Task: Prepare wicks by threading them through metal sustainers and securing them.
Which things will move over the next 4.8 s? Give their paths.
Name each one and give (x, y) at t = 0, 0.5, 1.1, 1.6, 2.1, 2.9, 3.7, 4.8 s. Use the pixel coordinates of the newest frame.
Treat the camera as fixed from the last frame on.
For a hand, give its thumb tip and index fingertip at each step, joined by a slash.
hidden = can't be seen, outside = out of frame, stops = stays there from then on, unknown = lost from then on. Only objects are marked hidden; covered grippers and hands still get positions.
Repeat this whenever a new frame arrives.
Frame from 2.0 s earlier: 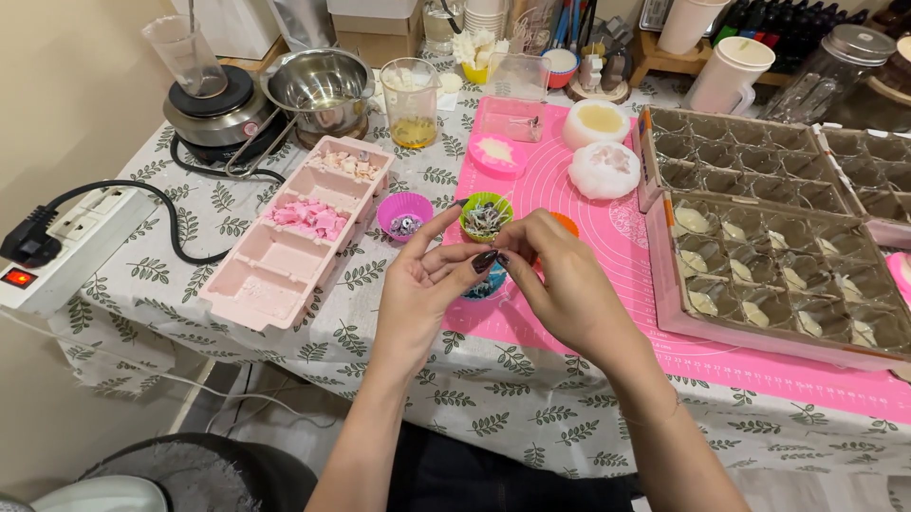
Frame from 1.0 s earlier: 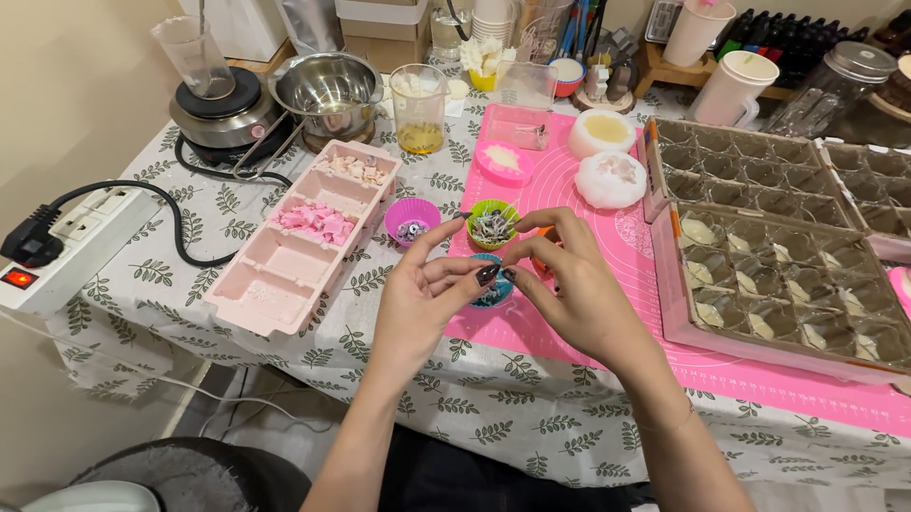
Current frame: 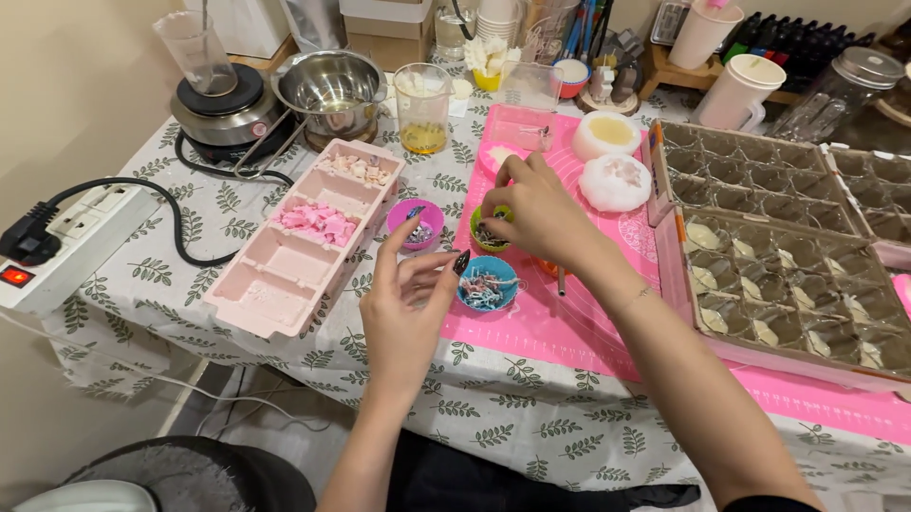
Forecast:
short white wick: hidden (503, 207) (506, 254) hidden hidden hidden hidden hidden
left hand: (452, 267)/(417, 218) (447, 244)/(417, 198) (424, 228)/(397, 189) (425, 263)/(389, 222) (434, 250)/(405, 208) (462, 254)/(428, 195) (433, 260)/(402, 212) (449, 252)/(428, 212)
right hand: (490, 228)/(489, 219) (516, 209)/(514, 201) (517, 251)/(509, 240) (545, 212)/(536, 192) (531, 202)/(532, 192) (529, 254)/(527, 243) (531, 225)/(524, 217) (533, 211)/(530, 212)

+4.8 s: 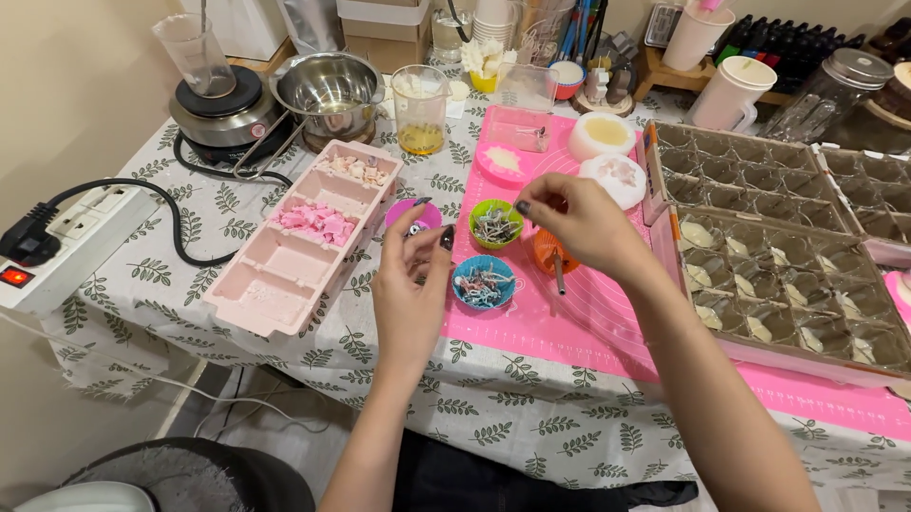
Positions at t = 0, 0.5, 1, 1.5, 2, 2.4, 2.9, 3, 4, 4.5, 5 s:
short white wick: hidden hidden (511, 196) (491, 245) hidden hidden hidden hidden hidden hidden hidden
left hand: (443, 248)/(422, 208) (442, 253)/(428, 215) (441, 253)/(425, 217) (435, 232)/(408, 194) (435, 239)/(409, 200) (434, 240)/(410, 202) (437, 240)/(411, 201) (438, 240)/(412, 200) (460, 242)/(419, 191) (443, 241)/(414, 199) (439, 239)/(422, 199)
right hand: (525, 208)/(523, 208) (527, 221)/(521, 208) (520, 192)/(524, 187) (512, 238)/(508, 230) (534, 217)/(529, 196) (517, 219)/(517, 211) (525, 205)/(527, 197) (527, 206)/(527, 197) (507, 263)/(511, 255) (500, 229)/(491, 220) (521, 201)/(513, 192)

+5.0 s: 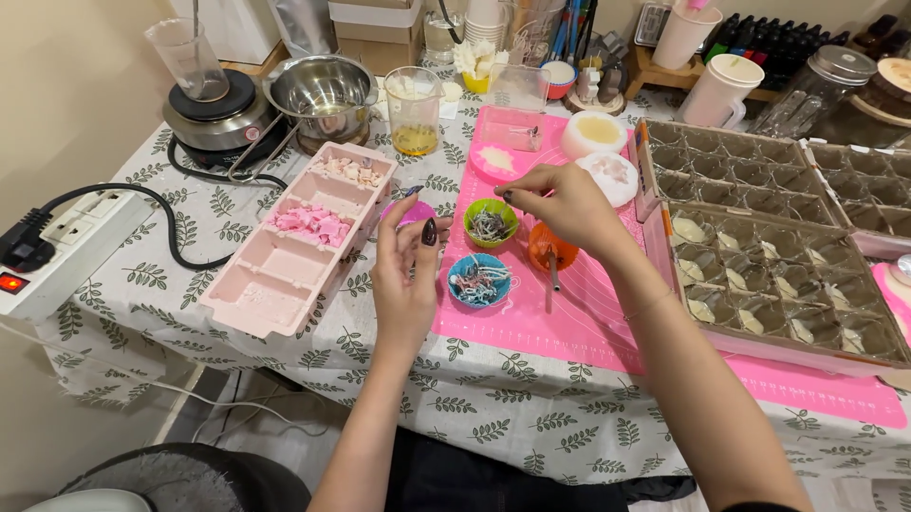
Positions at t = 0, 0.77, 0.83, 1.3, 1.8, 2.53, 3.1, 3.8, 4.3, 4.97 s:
short white wick: (497, 196) (496, 241) (502, 241) hidden hidden hidden hidden hidden hidden hidden
short white wick: hidden hidden hidden hidden hidden (503, 223) (498, 243) (474, 246) (481, 252) hidden
left hand: (433, 237)/(415, 198) (470, 256)/(428, 207) (463, 252)/(421, 203) (439, 245)/(405, 202) (437, 242)/(407, 201) (451, 239)/(437, 199) (452, 248)/(445, 211) (462, 253)/(454, 218) (463, 256)/(444, 210) (446, 243)/(427, 202)
right hand: (513, 199)/(506, 190) (522, 230)/(507, 228) (522, 234)/(511, 230) (524, 259)/(518, 240) (504, 215)/(501, 206) (519, 223)/(515, 220) (516, 249)/(511, 237) (484, 254)/(481, 240) (492, 264)/(497, 252) (513, 286)/(503, 263)

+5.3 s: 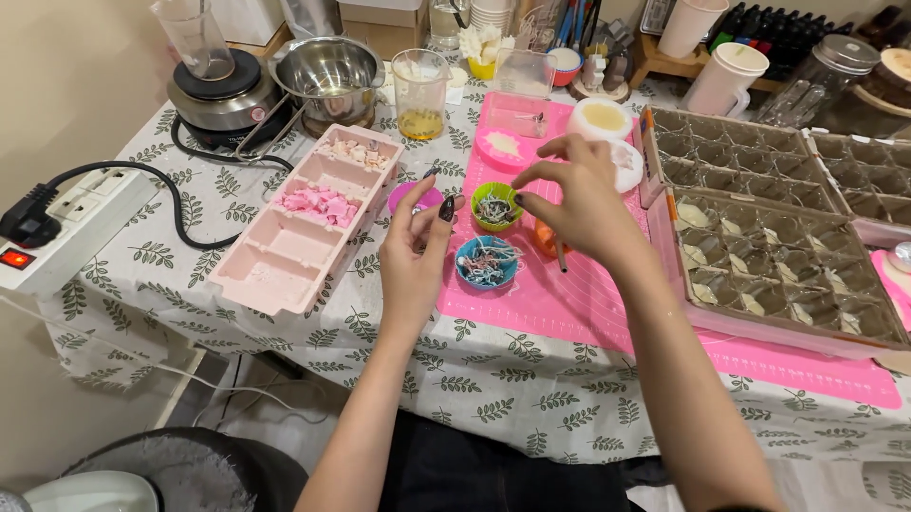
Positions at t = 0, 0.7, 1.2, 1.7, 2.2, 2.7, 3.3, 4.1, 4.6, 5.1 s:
short white wick: hidden (506, 184) (500, 223) (509, 228) hidden hidden hidden hidden hidden hidden
left hand: (445, 219)/(433, 180) (443, 217)/(431, 180) (485, 239)/(454, 184) (471, 237)/(427, 195) (426, 217)/(391, 182) (452, 183)/(441, 155) (472, 181)/(468, 143) (462, 185)/(464, 147) (463, 175)/(459, 139) (477, 185)/(464, 138)
right hand: (526, 203)/(519, 188) (515, 179)/(518, 173) (520, 214)/(516, 216) (526, 220)/(524, 218) (527, 241)/(507, 235) (506, 202)/(503, 194) (518, 209)/(516, 199) (490, 201)/(481, 183) (499, 183)/(499, 173) (524, 165)/(520, 167)

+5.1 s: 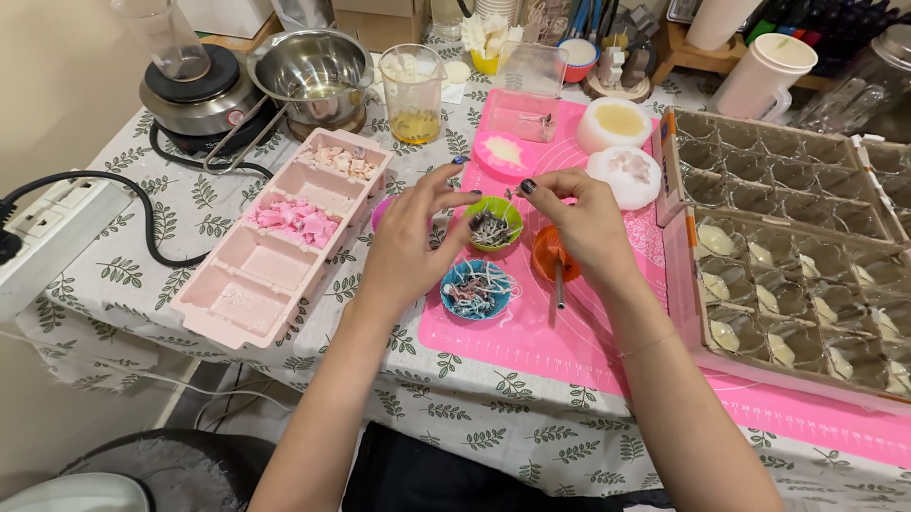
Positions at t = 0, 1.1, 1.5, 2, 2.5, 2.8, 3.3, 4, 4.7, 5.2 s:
slim metal tweezers: (559, 280) (559, 280) (559, 280) (559, 280) (559, 280) (559, 280) (559, 280) (559, 280) (557, 288) (560, 249)
round metal wick sustainer: hidden hidden hidden hidden hidden hidden hidden (512, 239) (496, 227) (501, 231)
short white wick: (511, 193) (500, 221) (504, 230) (503, 230) (502, 216) (482, 239) (474, 257) hidden hidden hidden
left hand: (472, 221)/(456, 166) (491, 245)/(482, 202) (494, 245)/(494, 219) (496, 242)/(494, 214) (478, 234)/(461, 185) (422, 199)/(378, 144) (417, 198)/(388, 149) (504, 255)/(467, 196) (488, 239)/(458, 186) (493, 242)/(476, 191)
right hand: (532, 190)/(527, 191) (512, 212)/(503, 212) (511, 222)/(490, 220) (508, 226)/(490, 228) (516, 210)/(506, 208) (498, 235)/(490, 228) (484, 252)/(475, 248) (520, 214)/(498, 210) (544, 259)/(569, 241) (558, 257)/(581, 226)

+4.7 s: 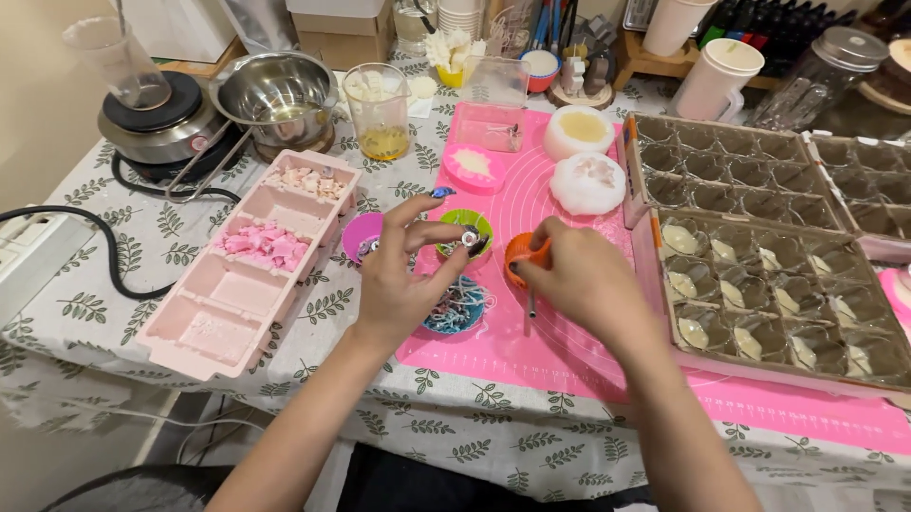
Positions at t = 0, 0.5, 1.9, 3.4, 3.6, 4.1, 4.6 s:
slim metal tweezers: (532, 294) (533, 257) (509, 236) (500, 231) (501, 233) (523, 239) (539, 234)
round metal wick sustainer: (470, 239) (476, 242) (494, 236) (484, 230) (486, 231) (505, 238) (519, 230)
left hand: (463, 250)/(430, 200) (469, 253)/(449, 204) (491, 246)/(487, 186) (481, 240)/(465, 174) (482, 241)/(465, 175) (500, 245)/(490, 178) (511, 241)/(502, 180)
right hand: (520, 267)/(543, 248) (533, 264)/(554, 233) (517, 259)/(497, 220) (512, 251)/(491, 219) (517, 251)/(494, 219) (534, 256)/(519, 228) (548, 251)/(532, 223)

